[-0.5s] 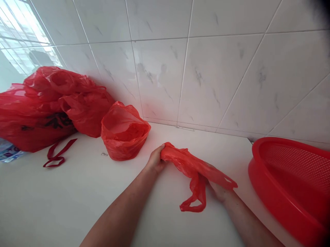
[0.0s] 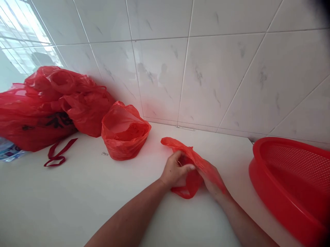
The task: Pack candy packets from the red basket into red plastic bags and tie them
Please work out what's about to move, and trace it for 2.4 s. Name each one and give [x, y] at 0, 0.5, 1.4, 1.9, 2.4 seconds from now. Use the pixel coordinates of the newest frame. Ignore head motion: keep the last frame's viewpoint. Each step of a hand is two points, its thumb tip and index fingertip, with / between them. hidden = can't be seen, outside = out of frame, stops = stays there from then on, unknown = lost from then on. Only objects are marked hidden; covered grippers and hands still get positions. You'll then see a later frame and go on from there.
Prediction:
red plastic bag: [192, 168] [182, 157] [182, 155] [182, 158] [189, 153]
left hand: [196, 166]/[190, 157] [177, 149]/[179, 149] [176, 149]/[178, 148] [174, 148]/[175, 149] [165, 148]/[162, 149]
right hand: [196, 163]/[193, 161] [204, 159]/[200, 163] [188, 170]/[193, 162] [191, 169]/[194, 164] [220, 160]/[221, 158]

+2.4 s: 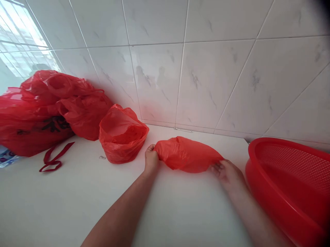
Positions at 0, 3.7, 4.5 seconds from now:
red plastic bag: [187, 154] [190, 177] [187, 173]
left hand: [163, 150]/[160, 152] [182, 177]/[189, 168] [181, 163]/[187, 154]
right hand: [217, 161]/[218, 159] [198, 165]/[195, 172] [199, 164]/[195, 156]

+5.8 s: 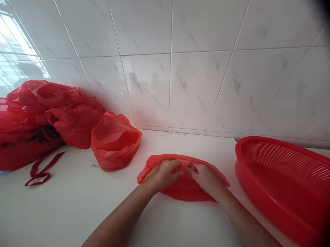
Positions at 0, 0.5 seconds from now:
left hand: [178, 171]/[180, 172] [175, 166]/[179, 159]
right hand: [190, 168]/[188, 170] [190, 183]/[185, 180]

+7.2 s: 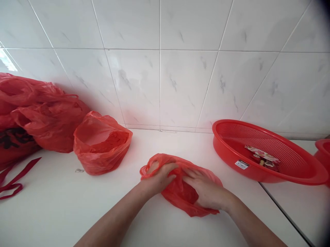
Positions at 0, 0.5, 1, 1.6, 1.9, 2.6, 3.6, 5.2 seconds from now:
red plastic bag: [181, 185] [180, 180] [178, 183] [180, 180] [176, 176] [175, 176] [179, 175] [178, 174]
right hand: [199, 201]/[178, 178] [188, 186]/[185, 186] [191, 195]/[179, 185] [193, 173]/[193, 171] [193, 172]/[194, 174] [195, 170]/[194, 169] [229, 159]/[228, 159] unknown

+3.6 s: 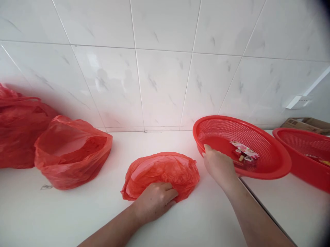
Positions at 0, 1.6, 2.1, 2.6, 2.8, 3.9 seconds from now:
red plastic bag: [162, 176] [161, 175] [161, 175] [163, 175] [164, 175] [169, 177]
bunch of pink and red candy packets: [244, 151] hidden hidden hidden [231, 128] [164, 173]

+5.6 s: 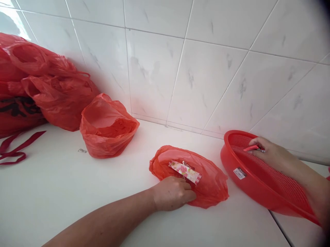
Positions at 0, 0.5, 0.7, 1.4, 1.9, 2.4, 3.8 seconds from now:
red plastic bag: [189, 176] [185, 177] [187, 177] [188, 179] [193, 182] [193, 181] [191, 180]
bunch of pink and red candy packets: [185, 172] [185, 172] [185, 172] [185, 172] [187, 176] [187, 177] [177, 168]
small red wrapped candies: [253, 148] [181, 165] [186, 168] [186, 168] [188, 171] [189, 173] hidden
left hand: [187, 195]/[188, 201] [187, 196]/[188, 202] [190, 194]/[190, 199] [161, 158]/[161, 157] [153, 150]/[162, 150] [164, 167]/[170, 160] [163, 166]/[168, 155]
right hand: [247, 147]/[253, 150] [197, 165]/[192, 158] [210, 162]/[209, 153] [216, 178]/[215, 183] [228, 173]/[217, 170] [206, 192]/[198, 187] [188, 172]/[182, 162]

